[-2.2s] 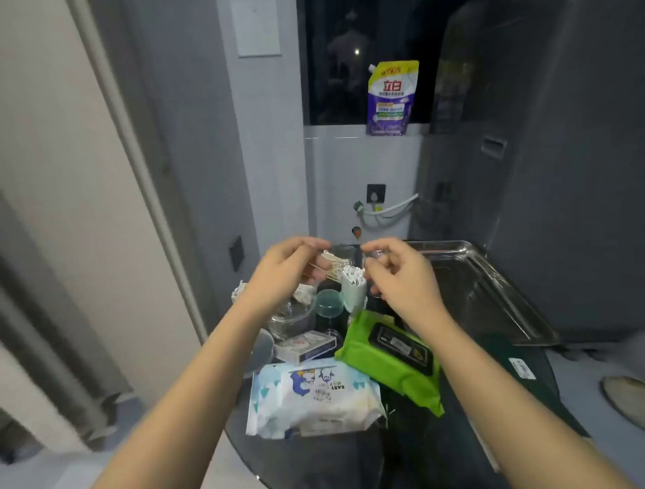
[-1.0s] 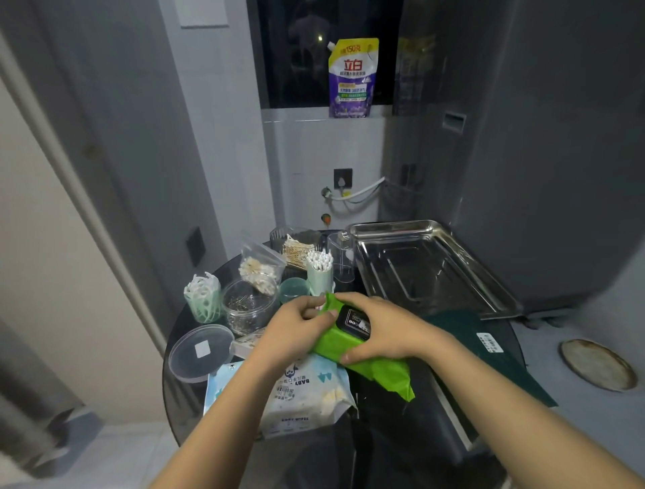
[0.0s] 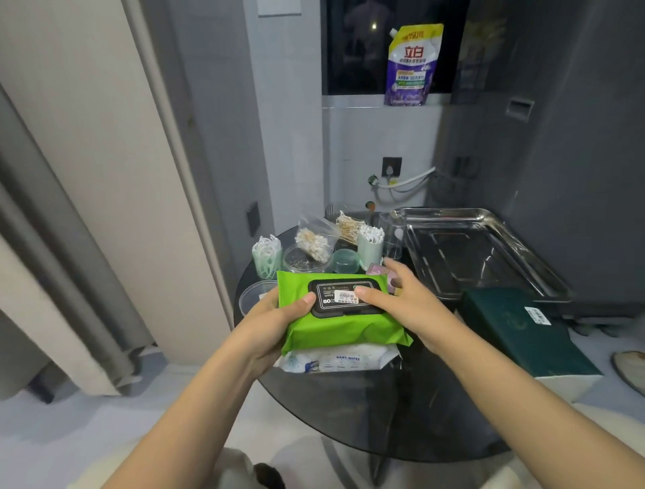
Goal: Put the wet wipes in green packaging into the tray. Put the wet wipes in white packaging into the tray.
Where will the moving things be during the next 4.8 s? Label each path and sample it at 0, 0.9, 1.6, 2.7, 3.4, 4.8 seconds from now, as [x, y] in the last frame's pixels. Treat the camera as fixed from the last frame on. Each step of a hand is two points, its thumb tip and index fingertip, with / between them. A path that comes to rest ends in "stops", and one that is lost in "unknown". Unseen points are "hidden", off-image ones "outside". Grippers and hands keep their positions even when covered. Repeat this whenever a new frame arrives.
green wet wipes pack: [340, 310] [446, 207] [440, 219] [439, 217] [443, 225] [443, 225]
white and blue wet wipes pack: [338, 357] [338, 357] [338, 357] [338, 357] [338, 357] [382, 281]
left hand: [315, 298]/[322, 287] [437, 200]/[431, 200] [433, 213]/[415, 217] [435, 212]/[426, 212] [355, 283]/[362, 279] [362, 257]/[338, 245]
right hand: [353, 289]/[374, 260] [456, 195]/[456, 202] [451, 210]/[452, 211] [457, 214]/[464, 207] [396, 285]/[392, 278] [413, 268]/[419, 253]

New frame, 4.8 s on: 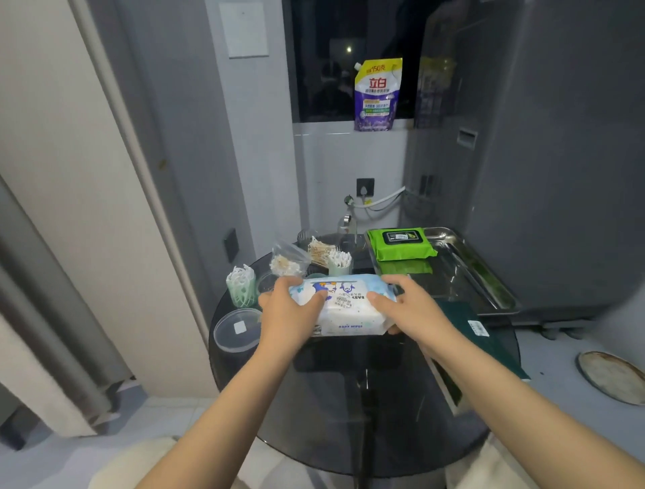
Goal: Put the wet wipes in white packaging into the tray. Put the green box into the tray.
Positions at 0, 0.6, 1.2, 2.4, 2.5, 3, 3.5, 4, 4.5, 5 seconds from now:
white and blue wet wipes pack: [345, 305] [408, 213] [406, 223] stops
dark green box: [472, 345] [472, 345] [472, 345] [472, 345] [472, 345] [462, 357] [456, 308] [426, 262] [427, 258] [421, 246]
left hand: [322, 286]/[302, 274] [396, 202]/[380, 198] [393, 210]/[378, 207] [410, 237]/[392, 231] [420, 256]/[405, 248] [455, 318]/[418, 299] [440, 269]/[437, 266] [434, 238]/[430, 231] [412, 250]/[399, 240] [403, 243]/[386, 234]
right hand: [369, 293]/[376, 277] [420, 208]/[429, 199] [420, 216]/[424, 210] [433, 247]/[435, 243] [439, 264]/[441, 260] [461, 313]/[461, 313] [461, 262]/[466, 255] [440, 245]/[461, 237] [435, 250]/[462, 262] [427, 247]/[447, 257]

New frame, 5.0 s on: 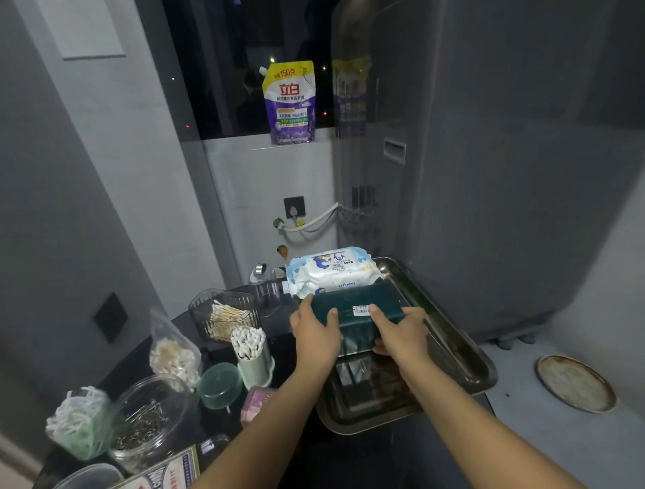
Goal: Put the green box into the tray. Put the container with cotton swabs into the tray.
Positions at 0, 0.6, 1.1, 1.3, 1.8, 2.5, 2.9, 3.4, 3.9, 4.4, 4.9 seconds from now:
pale green cotton swab holder: [252, 356] [252, 356] [257, 350] [256, 350] [301, 336] [325, 287] [327, 295] [326, 305] [303, 340] [296, 355] [303, 349]
clear swab holder cover: [263, 286] [263, 286] [263, 286] [263, 286] [263, 286] [267, 284] [270, 286] [243, 274] [216, 343] [223, 353] [226, 347]
left hand: [334, 306]/[310, 291] [310, 327]/[299, 307] [267, 339]/[237, 314] [267, 340]/[233, 313] [295, 324]/[284, 294] [274, 267]/[261, 256] [271, 276]/[262, 260] [237, 264]/[221, 245] [166, 352]/[166, 338] [180, 358]/[168, 333] [176, 360]/[167, 333]
right hand: [366, 304]/[393, 311] [341, 328]/[357, 313] [287, 349]/[296, 329] [282, 362]/[287, 330] [281, 366]/[291, 314] [301, 309]/[331, 263] [305, 315]/[334, 270] [304, 335]/[329, 277] [281, 389]/[294, 309] [279, 406]/[281, 325] [283, 398]/[292, 317]

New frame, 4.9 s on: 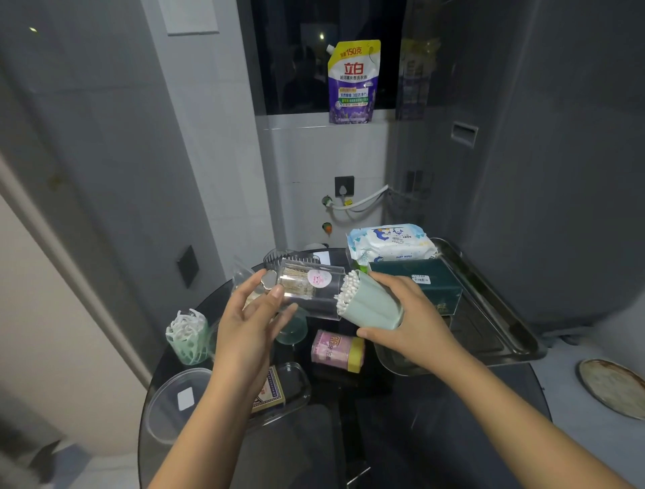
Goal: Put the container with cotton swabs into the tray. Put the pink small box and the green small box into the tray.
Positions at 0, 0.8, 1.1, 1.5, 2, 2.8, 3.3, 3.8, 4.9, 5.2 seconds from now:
pale green cotton swab holder: [369, 301] [356, 311] [354, 314] [393, 289] [476, 258] [453, 258] [441, 248] [441, 244] stops
clear swab holder cover: [310, 288] [333, 303] [349, 309] [390, 283] [477, 250] [452, 253] [440, 243] [441, 240] stops
left hand: [280, 288]/[270, 268] [305, 300]/[295, 277] [326, 306]/[313, 281] [363, 269]/[371, 265] [486, 231]/[499, 246] [432, 225]/[433, 230] [423, 235]/[418, 225] [425, 235]/[418, 225] [335, 349]/[340, 325] [328, 346]/[333, 329]
right hand: [357, 333]/[366, 270] [350, 341]/[364, 269] [340, 350]/[353, 274] [375, 312]/[388, 263] [462, 272]/[471, 238] [447, 266]/[457, 245] [436, 258]/[450, 236] [437, 259]/[452, 235] [368, 336]/[366, 321] [345, 364]/[348, 324]

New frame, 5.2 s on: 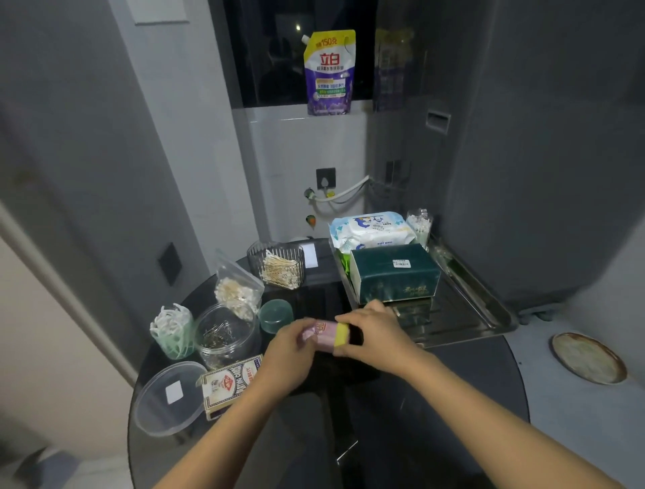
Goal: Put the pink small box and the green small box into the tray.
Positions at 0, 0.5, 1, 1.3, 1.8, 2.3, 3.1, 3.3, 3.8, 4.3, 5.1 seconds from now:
small pink box with yellow cap: [326, 336] [334, 313] [344, 316] [339, 326] [402, 288] [460, 259] [428, 248] stops
translucent green lid: [276, 316] [285, 322] [295, 328] [299, 322] [340, 302] [403, 273] [402, 272] [400, 273] [344, 318] [270, 329] [255, 317]
left hand: [313, 332]/[318, 316] [288, 307]/[288, 293] [295, 333]/[287, 311] [304, 330]/[297, 297] [359, 313]/[343, 278] [424, 275]/[404, 244] [421, 272]/[406, 242] [420, 273]/[403, 244] [367, 330]/[345, 283] [296, 351]/[260, 277] [184, 318]/[172, 297]
right hand: [331, 347]/[332, 309] [335, 328]/[336, 294] [335, 325]/[339, 287] [331, 336]/[327, 295] [396, 291]/[399, 255] [456, 264]/[457, 233] [431, 259]/[423, 229] [437, 256]/[429, 230] [373, 306]/[359, 293] [263, 334]/[269, 309] [235, 325]/[242, 300]

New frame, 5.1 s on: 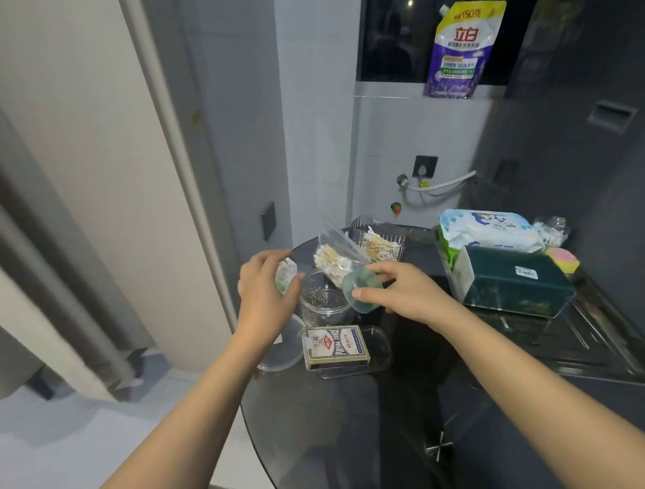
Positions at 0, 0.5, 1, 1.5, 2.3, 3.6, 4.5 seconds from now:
translucent green lid: [362, 288] [360, 288] [398, 265] [454, 277] [442, 293] [441, 293] [446, 305]
green floss pick container: [284, 276] [282, 276] [336, 252] [402, 289] [410, 295] [408, 294] [411, 303]
left hand: [302, 272]/[292, 250] [294, 286]/[264, 253] [355, 262]/[312, 217] [427, 312]/[413, 263] [438, 321]/[434, 268] [443, 321]/[434, 271] [452, 332]/[438, 276]
right hand: [351, 291]/[355, 269] [347, 291]/[354, 263] [390, 262]/[398, 238] [450, 273]/[452, 244] [445, 289]/[433, 260] [445, 287]/[426, 273] [450, 298]/[422, 286]

